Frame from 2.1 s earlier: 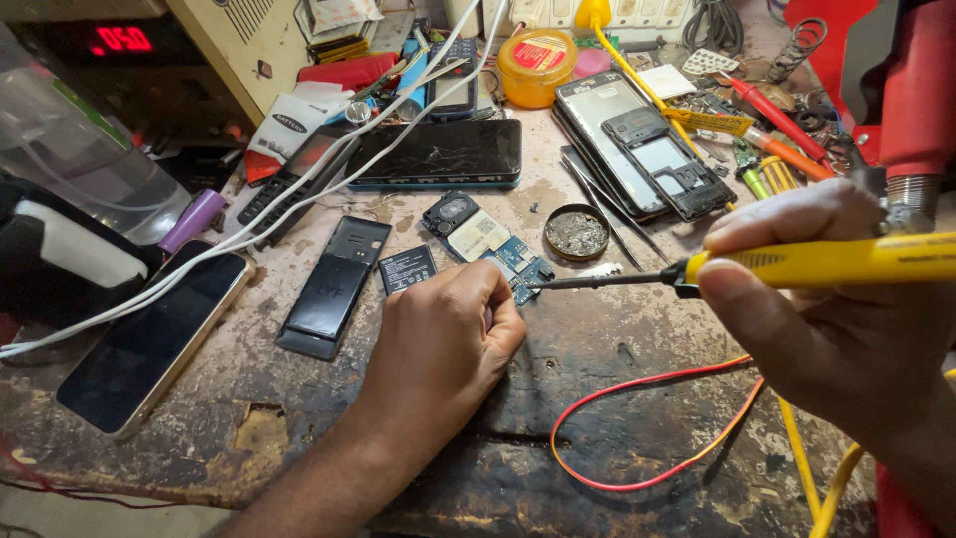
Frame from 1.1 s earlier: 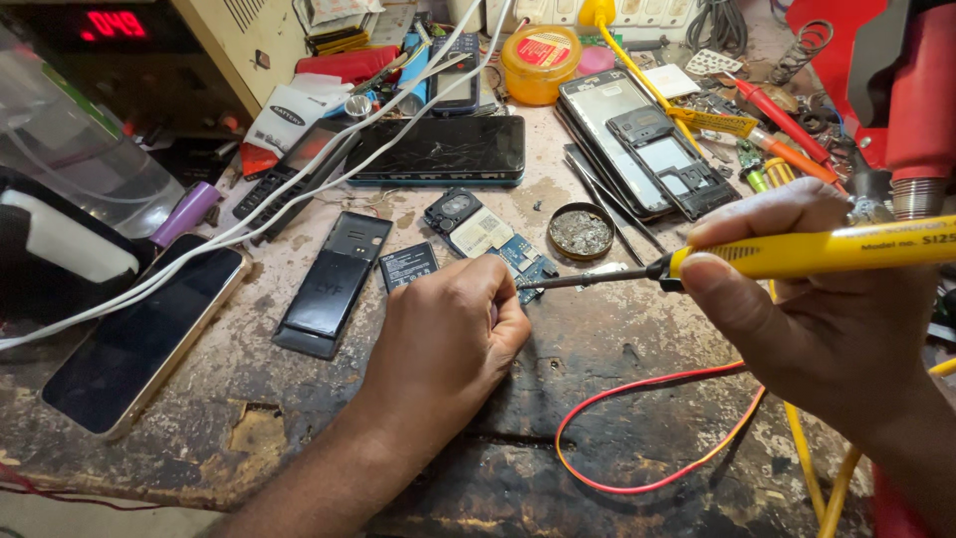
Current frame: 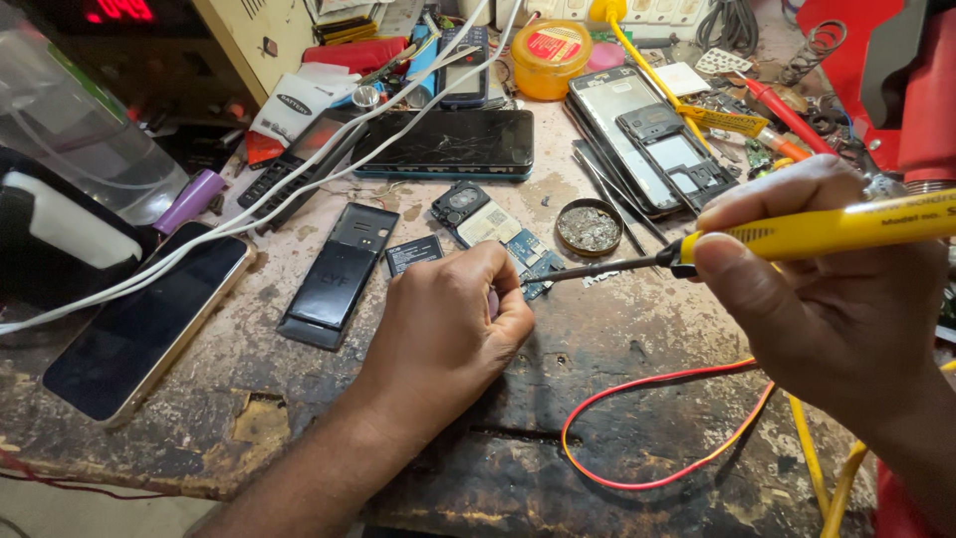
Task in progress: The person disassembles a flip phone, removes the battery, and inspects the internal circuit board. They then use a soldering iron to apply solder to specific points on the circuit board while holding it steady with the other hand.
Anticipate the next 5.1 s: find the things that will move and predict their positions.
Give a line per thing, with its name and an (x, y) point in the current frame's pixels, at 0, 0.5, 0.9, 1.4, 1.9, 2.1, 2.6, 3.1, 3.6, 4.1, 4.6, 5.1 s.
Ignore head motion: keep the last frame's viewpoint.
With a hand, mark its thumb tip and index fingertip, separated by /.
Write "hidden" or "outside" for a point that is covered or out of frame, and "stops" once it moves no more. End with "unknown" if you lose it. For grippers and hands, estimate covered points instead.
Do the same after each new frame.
yellow soldering iron: (774, 239) (769, 233) (771, 237) (749, 192) (713, 169) (714, 167) (723, 177) (745, 167) (723, 168) (721, 168) (719, 168) (706, 166)
right hand: (713, 249)/(727, 233) (708, 242)/(718, 226) (711, 250)/(723, 231) (667, 220)/(681, 206) (627, 216)/(644, 177) (634, 206)/(662, 165) (636, 198)/(669, 179) (672, 187)/(704, 162) (647, 190)/(677, 169) (647, 190)/(676, 165) (643, 188)/(672, 170) (626, 195)/(656, 179)

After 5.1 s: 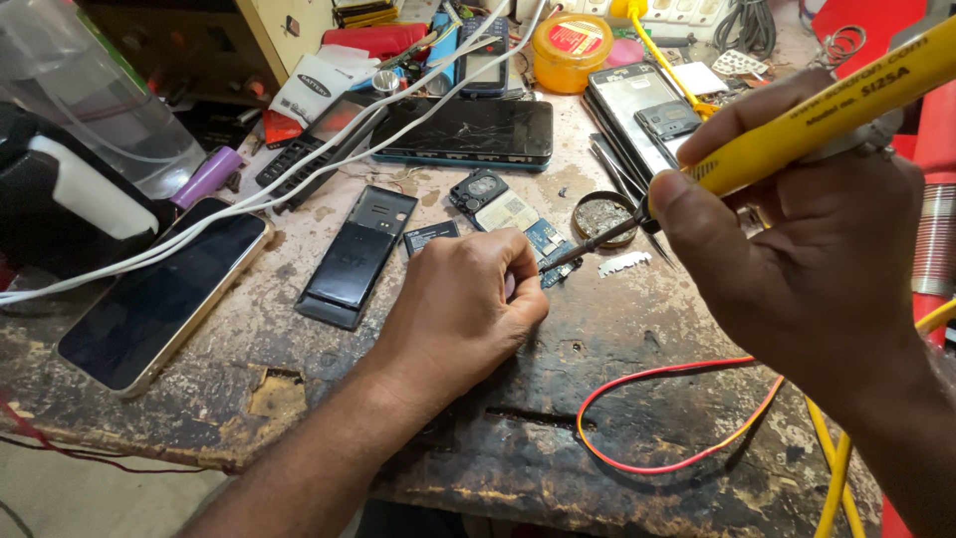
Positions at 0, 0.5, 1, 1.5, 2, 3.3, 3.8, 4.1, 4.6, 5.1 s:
yellow soldering iron: (744, 158) (784, 151) (759, 152) (760, 153) (761, 151) (762, 148) (747, 142) (744, 152) (765, 143) (758, 145)
right hand: (665, 183)/(691, 170) (709, 158)/(744, 138) (684, 168)/(714, 156) (684, 168)/(715, 153) (690, 164)/(717, 149) (688, 164)/(715, 140) (668, 154)/(701, 142) (665, 168)/(701, 155) (686, 156)/(720, 145) (679, 157)/(713, 149)

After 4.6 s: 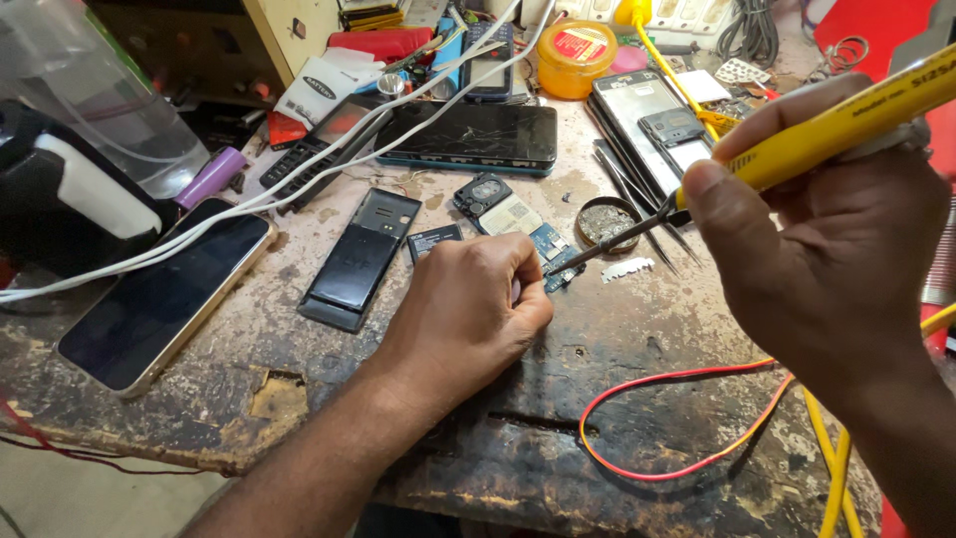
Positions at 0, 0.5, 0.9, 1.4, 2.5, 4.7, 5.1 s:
yellow soldering iron: (777, 157) (769, 159) (767, 159) (768, 159) (909, 57) hidden (860, 251)
small solder wire spool: (517, 290) (516, 289) (515, 289) (514, 289) hidden (543, 155) (543, 155)
blue phone circuit board: (518, 227) (518, 227) (518, 227) (518, 227) (518, 227) (480, 157) (481, 153)
left hand: (542, 290)/(528, 290) (543, 290)/(529, 289) (540, 291)/(529, 290) (543, 290)/(529, 290) (582, 182)/(594, 117) (494, 238)/(523, 186) (494, 231)/(523, 178)
right hand: (697, 168)/(730, 157) (690, 169)/(723, 161) (687, 170)/(719, 168) (703, 168)/(733, 155) (922, 89)/(936, 64) unknown

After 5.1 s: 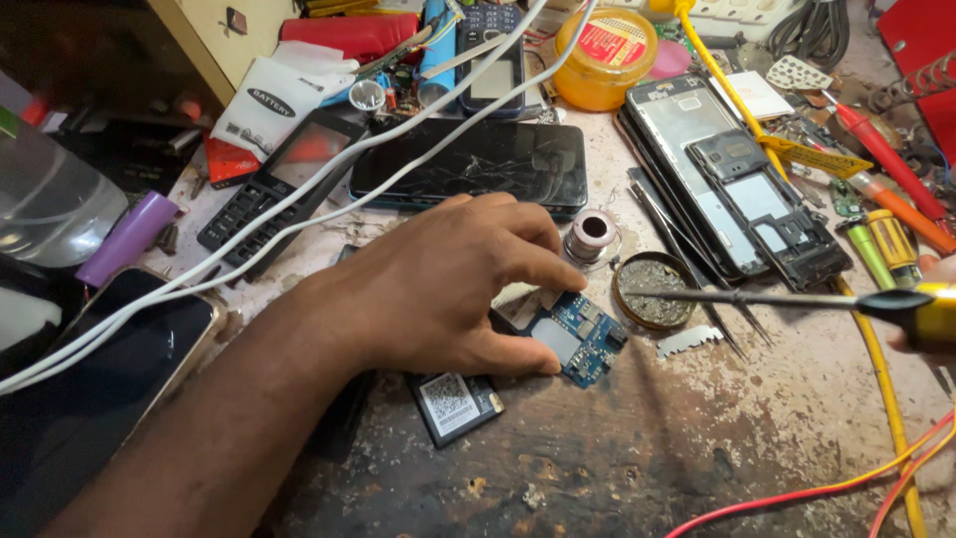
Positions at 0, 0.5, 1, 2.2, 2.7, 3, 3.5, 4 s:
yellow soldering iron: (935, 317) (932, 115) (953, 319) (937, 289) (929, 286) (921, 284) (898, 276) (904, 273)
blue phone circuit board: (547, 315) (542, 331) (545, 328) (540, 333) (538, 334) (538, 334) (535, 341) (534, 341)
left hand: (543, 370)/(575, 285) (542, 394)/(581, 288) (548, 381)/(577, 292) (553, 381)/(577, 301) (554, 382)/(577, 301) (553, 383)/(581, 302) (550, 391)/(593, 305) (550, 393)/(592, 304)
right hand: (874, 313)/(871, 289) (882, 269)/(872, 257) (896, 332)/(888, 326) (918, 297)/(907, 299) unknown

